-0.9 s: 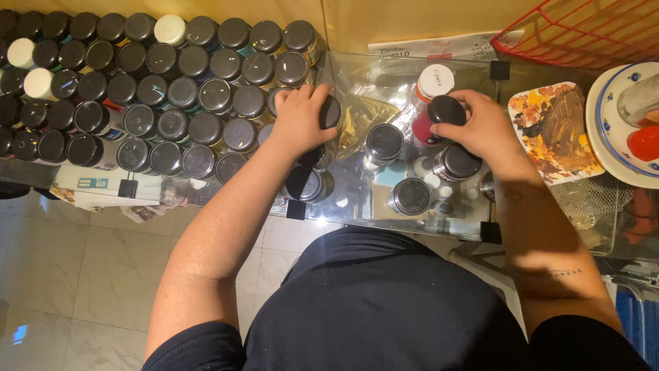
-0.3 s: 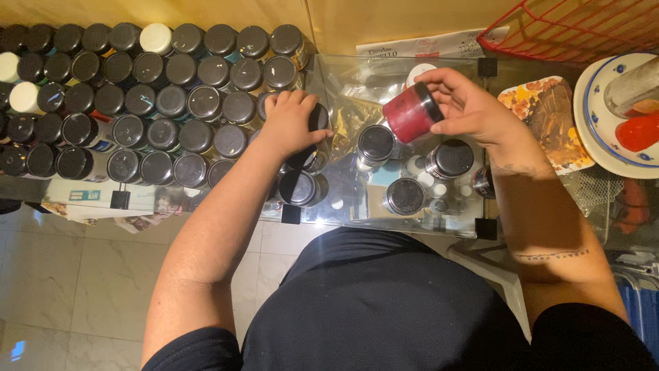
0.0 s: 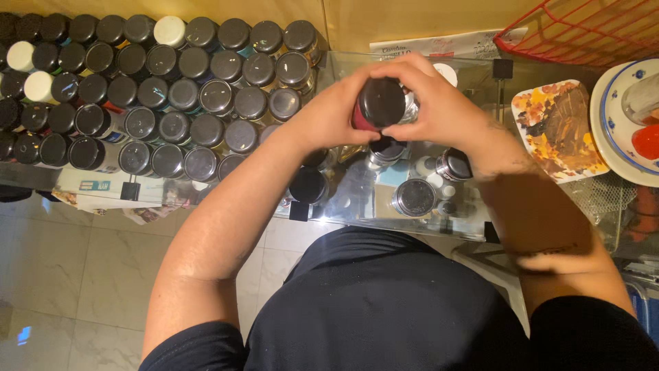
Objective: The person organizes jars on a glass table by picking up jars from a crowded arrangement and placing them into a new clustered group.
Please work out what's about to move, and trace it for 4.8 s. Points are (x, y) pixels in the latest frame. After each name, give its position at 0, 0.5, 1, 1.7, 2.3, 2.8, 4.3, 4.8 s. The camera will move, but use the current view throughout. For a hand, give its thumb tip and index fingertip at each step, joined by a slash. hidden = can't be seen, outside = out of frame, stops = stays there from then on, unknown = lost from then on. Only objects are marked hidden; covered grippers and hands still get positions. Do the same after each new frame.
magenta paint jar with black lid: (379, 104) (349, 62) (343, 86) (331, 80) stops
black-lidded jar with red and black label: (455, 164) (453, 164) (464, 105) (338, 41) (336, 48) stops
paint jar with black lid: (386, 149) (386, 149) (386, 149) (386, 149) (386, 149) (396, 146) (355, 129) (363, 136)
black-lidded jar with teal label: (414, 198) (414, 198) (414, 198) (414, 198) (414, 198) (421, 199) (344, 184) (348, 182)
left hand: (377, 139)/(387, 69) (358, 92)/(339, 40) (346, 108)/(337, 70) (360, 149)/(350, 108) (348, 160)/(347, 118) (389, 170)/(405, 120) (349, 151)/(363, 101) (346, 154)/(374, 120)
right hand: (388, 133)/(372, 75) (455, 194)/(443, 143) (459, 129)/(468, 85) (328, 56)/(337, 21) (351, 72)/(348, 49) (411, 222)/(424, 175) (356, 205)/(357, 163) (561, 162)/(585, 142)

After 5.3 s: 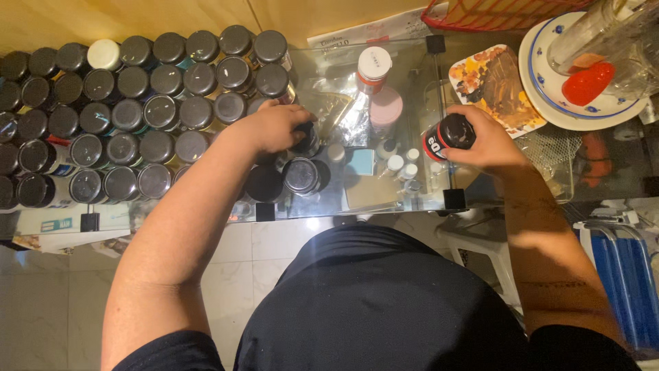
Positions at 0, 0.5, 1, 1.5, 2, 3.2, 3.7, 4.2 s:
dark red paint jar with black lid: (449, 137) (350, 109) (314, 99) (310, 98) (303, 108) stops
orange jar with white lid: (373, 68) (373, 68) (373, 68) (375, 66) (318, 69) (298, 74) stops
left hand: (302, 135)/(311, 120) (267, 119)/(266, 98) (310, 139)/(300, 82) (310, 109)/(302, 83) (308, 123)/(292, 90) (309, 195)/(285, 157) stops
right hand: (445, 157)/(448, 110) (352, 134)/(347, 84) (314, 122)/(305, 65) (371, 83)/(380, 48) (317, 72)/(319, 49) (278, 39)/(273, 39) (292, 37)/(292, 36) (311, 56)/(309, 48)

